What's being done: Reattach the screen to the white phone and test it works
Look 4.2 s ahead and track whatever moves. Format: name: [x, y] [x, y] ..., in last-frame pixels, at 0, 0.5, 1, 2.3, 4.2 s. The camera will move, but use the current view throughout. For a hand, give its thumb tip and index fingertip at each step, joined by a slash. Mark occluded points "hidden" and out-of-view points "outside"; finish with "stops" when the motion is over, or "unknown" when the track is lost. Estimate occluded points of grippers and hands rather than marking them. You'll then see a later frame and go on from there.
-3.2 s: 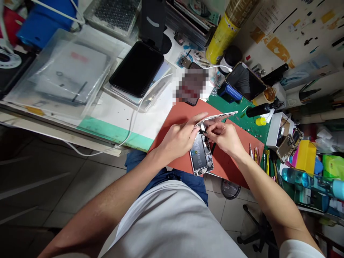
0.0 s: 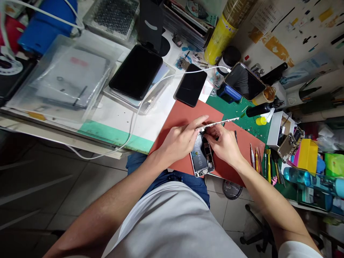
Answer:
white-framed phone screen: [218, 123] [219, 130] [219, 129] [221, 135] [222, 135]
right hand: [207, 135]/[206, 132] [208, 134]/[204, 129] [204, 135]/[206, 122] unknown

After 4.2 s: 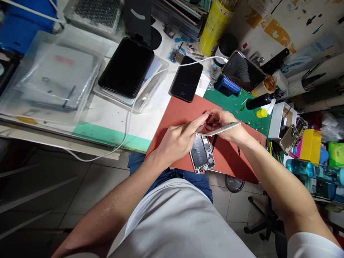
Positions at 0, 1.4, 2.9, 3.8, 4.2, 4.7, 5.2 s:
white-framed phone screen: [220, 130] [220, 129] [220, 127] [214, 127] [213, 130] stops

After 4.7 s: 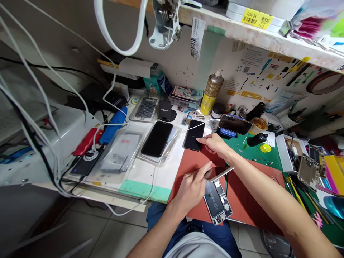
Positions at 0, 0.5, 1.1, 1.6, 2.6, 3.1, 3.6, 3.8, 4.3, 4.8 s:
white-framed phone screen: [219, 173] [219, 173] [219, 173] [219, 174] [217, 172] [215, 168] [212, 164] [214, 165] [217, 166] [217, 167]
left hand: [202, 177]/[212, 163] [202, 177]/[211, 163] [203, 178]/[211, 163] [202, 178]/[212, 163] [203, 176]/[211, 162] [207, 174]/[210, 163] stops
right hand: [196, 139]/[204, 143] [197, 137]/[201, 143] [191, 146]/[200, 146] [190, 146]/[201, 146] unknown

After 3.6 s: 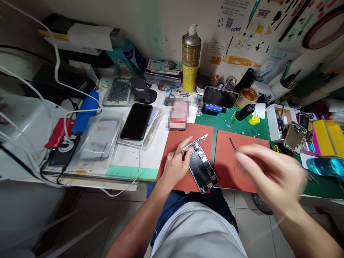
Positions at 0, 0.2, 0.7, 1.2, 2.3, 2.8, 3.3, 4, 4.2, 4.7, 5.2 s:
right hand: [226, 151]/[223, 152] [207, 148]/[209, 151] [203, 150]/[204, 155] stops

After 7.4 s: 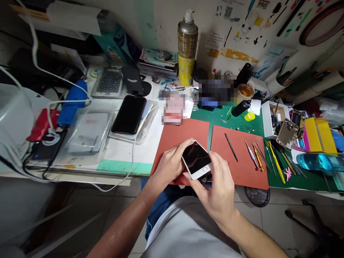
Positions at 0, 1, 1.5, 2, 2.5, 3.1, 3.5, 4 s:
white phone body: [200, 174] [196, 166] [195, 165] [194, 166] [194, 174] [200, 185] [203, 186] [197, 181]
white-framed phone screen: [196, 159] [195, 164] [195, 163] [193, 165] [194, 173] [200, 183] [203, 186] [197, 179]
left hand: [186, 154]/[193, 140] [177, 158]/[189, 143] [178, 157]/[189, 142] [175, 159]/[184, 162] [164, 159]/[191, 142] [162, 175]/[196, 152] [165, 180]/[200, 156] [168, 165]/[197, 153]
right hand: [187, 176]/[208, 152] [196, 186]/[200, 172] [196, 184]/[197, 170] [199, 181]/[204, 164] [196, 191]/[204, 177] [201, 199]/[207, 186] [207, 201]/[209, 188] [202, 193]/[204, 182]

